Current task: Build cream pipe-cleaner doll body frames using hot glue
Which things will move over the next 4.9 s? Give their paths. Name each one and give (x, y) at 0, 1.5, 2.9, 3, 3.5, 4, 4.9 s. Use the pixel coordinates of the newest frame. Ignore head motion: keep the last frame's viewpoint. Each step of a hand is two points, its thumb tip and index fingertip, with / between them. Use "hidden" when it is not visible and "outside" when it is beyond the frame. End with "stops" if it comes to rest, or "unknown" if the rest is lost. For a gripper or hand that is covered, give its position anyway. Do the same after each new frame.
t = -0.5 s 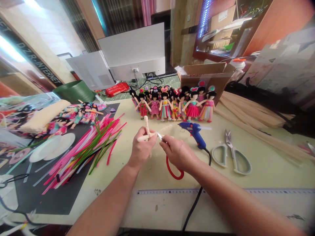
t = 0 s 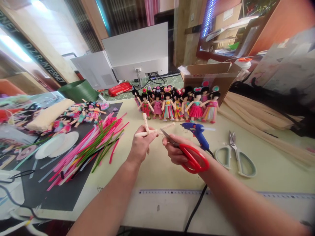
cream pipe-cleaner doll frame: (148, 132) (163, 131) (164, 138) stops
red-handled scissors: (186, 152) (176, 170) stops
left hand: (156, 131)/(152, 130) (166, 137)/(167, 135) (167, 141)/(169, 142) (167, 141)/(170, 141) (167, 141)/(169, 142) (168, 140)/(169, 141) (166, 139)/(167, 140)
right hand: (170, 134)/(166, 144) (169, 136)/(171, 141) (165, 143)/(166, 147) (165, 143)/(166, 147) (165, 143)/(167, 147) (166, 143)/(167, 148) (165, 140)/(164, 145)

